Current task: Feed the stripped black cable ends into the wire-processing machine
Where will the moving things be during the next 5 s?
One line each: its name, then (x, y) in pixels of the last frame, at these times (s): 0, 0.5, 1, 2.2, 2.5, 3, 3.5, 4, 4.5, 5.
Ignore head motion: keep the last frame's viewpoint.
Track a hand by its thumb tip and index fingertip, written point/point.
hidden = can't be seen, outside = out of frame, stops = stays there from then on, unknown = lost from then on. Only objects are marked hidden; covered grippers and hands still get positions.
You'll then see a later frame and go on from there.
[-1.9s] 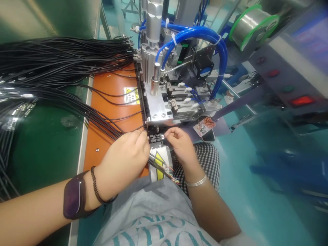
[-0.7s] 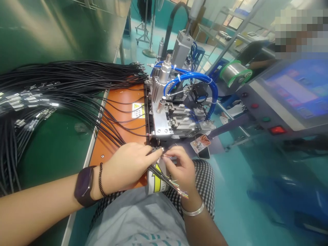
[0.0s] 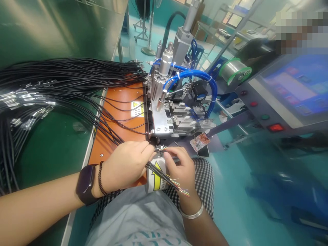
bunch of black cables with stripped ends: (110, 132) (111, 134) (112, 134) (120, 130) (122, 131) (121, 132) (119, 132) (116, 134) (111, 123) (106, 127)
single black cable: (156, 151) (157, 150) (157, 152) (159, 148) (159, 148) (159, 148) (157, 149) (154, 149) (131, 132) (131, 132)
single black cable: hidden hidden hidden hidden hidden hidden hidden hidden (149, 159) (154, 153)
left hand: (144, 155)/(147, 160) (146, 160)/(148, 163) (148, 162)/(149, 166) (150, 153)/(161, 148) (151, 154)/(162, 147) (150, 153)/(163, 147) (146, 152)/(151, 153) (142, 161)/(150, 151) (136, 146)/(146, 143) (148, 152)/(146, 156)
right hand: (166, 153)/(163, 152) (164, 150)/(160, 152) (160, 154)/(162, 157) (165, 147)/(165, 147) (166, 144)/(164, 146) (165, 145)/(164, 148) (166, 146)/(164, 146) (168, 155)/(166, 149) (158, 168)/(152, 168) (163, 158)/(159, 156)

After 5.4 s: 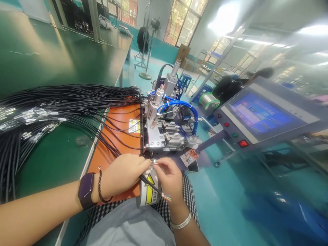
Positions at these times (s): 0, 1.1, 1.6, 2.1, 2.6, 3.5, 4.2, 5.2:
bunch of black cables with stripped ends: (109, 143) (113, 145) (114, 143) (115, 145) (118, 144) (121, 145) (119, 146) (117, 148)
left hand: (144, 167)/(145, 170) (142, 169)/(152, 164) (146, 164)/(154, 162) (147, 165)/(154, 162) (145, 165)/(155, 161) (146, 163)/(156, 161) (143, 165)/(155, 161) (133, 173)/(142, 165)
right hand: (156, 166)/(155, 164) (155, 164)/(151, 166) (158, 161)/(158, 165) (159, 162)/(158, 165) (160, 160)/(159, 161) (160, 159)/(159, 162) (159, 159)/(158, 160) (155, 185)/(148, 183)

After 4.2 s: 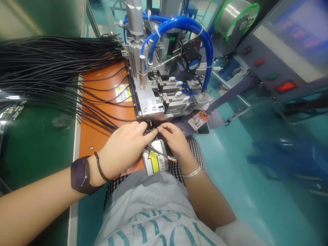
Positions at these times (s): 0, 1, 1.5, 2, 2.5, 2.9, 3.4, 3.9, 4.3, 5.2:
bunch of black cables with stripped ends: (101, 121) (97, 124) (99, 119) (98, 113) (101, 116) (97, 114) (95, 115) (98, 119) (103, 115) (106, 117)
single black cable: (153, 131) (146, 134) (146, 132) (117, 112) stops
single black cable: hidden hidden hidden (135, 144) (142, 136) (147, 136) (147, 134) (146, 135) (152, 132) (153, 131)
left hand: (140, 138)/(155, 131) (130, 149)/(139, 138) (127, 151)/(139, 138) (123, 140)/(135, 129) (131, 142)/(135, 137) (130, 139)/(142, 135) (141, 140)/(138, 140) (139, 143)/(140, 143) (134, 139)/(151, 132) (137, 138)/(155, 130)
right hand: (159, 128)/(158, 129) (156, 158)/(147, 158) (145, 163)/(138, 163) (145, 151)/(140, 151) (156, 137)/(151, 139) (157, 135)/(153, 137) (154, 135)/(152, 134) (153, 134)/(151, 138) (156, 131)/(159, 136) (160, 133)/(160, 134)

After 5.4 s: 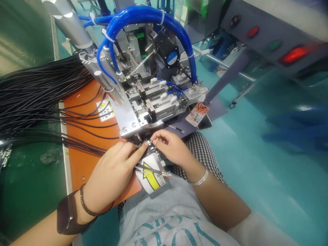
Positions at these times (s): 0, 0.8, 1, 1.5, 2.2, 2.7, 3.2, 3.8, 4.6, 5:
bunch of black cables with stripped ends: (87, 146) (88, 148) (87, 148) (85, 150) (81, 151) (81, 158) (84, 154) (75, 148) (82, 151) (81, 148)
single black cable: (146, 144) (145, 144) (145, 144) (144, 145) (142, 149) (138, 149) hidden hidden hidden hidden
single black cable: hidden hidden hidden hidden hidden hidden hidden (130, 167) (137, 156) (137, 153)
left hand: (130, 158)/(146, 145) (133, 159)/(148, 145) (132, 158)/(148, 144) (136, 157)/(145, 146) (128, 161)/(135, 158) (124, 172)/(131, 160) (128, 169)/(133, 161) (116, 160)/(125, 148) (133, 161)/(135, 161) (125, 161)/(133, 157)
right hand: (155, 142)/(152, 143) (152, 139)/(152, 144) (152, 139)/(153, 145) (151, 140)/(148, 138) (150, 140)/(152, 143) (154, 143)/(153, 145) (153, 167)/(138, 171) (145, 174)/(124, 180) (139, 162)/(131, 159) (147, 152)/(144, 150)

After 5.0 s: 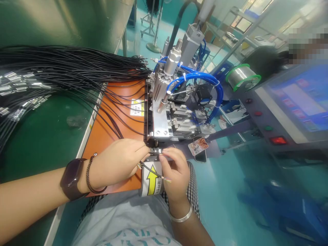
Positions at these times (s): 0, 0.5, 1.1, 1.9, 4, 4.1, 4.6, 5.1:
left hand: (139, 155)/(146, 155) (144, 154)/(142, 156) (138, 158)/(141, 160) (137, 156)/(139, 163) (140, 163)/(149, 157) (140, 166)/(149, 157) (141, 164)/(146, 161) (138, 161)/(147, 157)
right hand: (163, 156)/(161, 154) (165, 155)/(163, 153) (163, 156)/(160, 159) (158, 156)/(154, 161) (179, 174)/(172, 167) (167, 162)/(162, 157) (158, 157)/(158, 166) (172, 154)/(170, 150)

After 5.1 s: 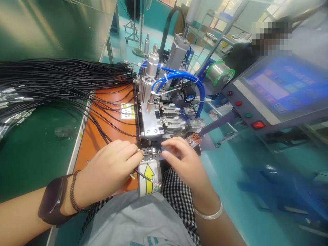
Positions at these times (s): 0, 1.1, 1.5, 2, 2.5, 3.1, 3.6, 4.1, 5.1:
bunch of black cables with stripped ends: (102, 133) (102, 131) (103, 132) (103, 133) (104, 135) (104, 133) (110, 130) (111, 130) (111, 133)
single black cable: (147, 153) (147, 153) (149, 153) (149, 156) (149, 154) (147, 152) (152, 149) stops
left hand: (132, 162)/(141, 157) (129, 156)/(135, 162) (129, 160)/(130, 167) (132, 161)/(143, 163) (138, 169)/(144, 166) (133, 160)/(133, 165) (133, 153)/(150, 148) (136, 154)/(149, 149) (138, 155)/(154, 149)
right hand: (164, 151)/(162, 146) (159, 156)/(158, 152) (164, 153)/(160, 154) (165, 152)/(159, 155) (160, 156)/(160, 163) (154, 153)/(153, 154) (157, 148)/(157, 151) (159, 151)/(158, 153) (156, 147)/(157, 150)

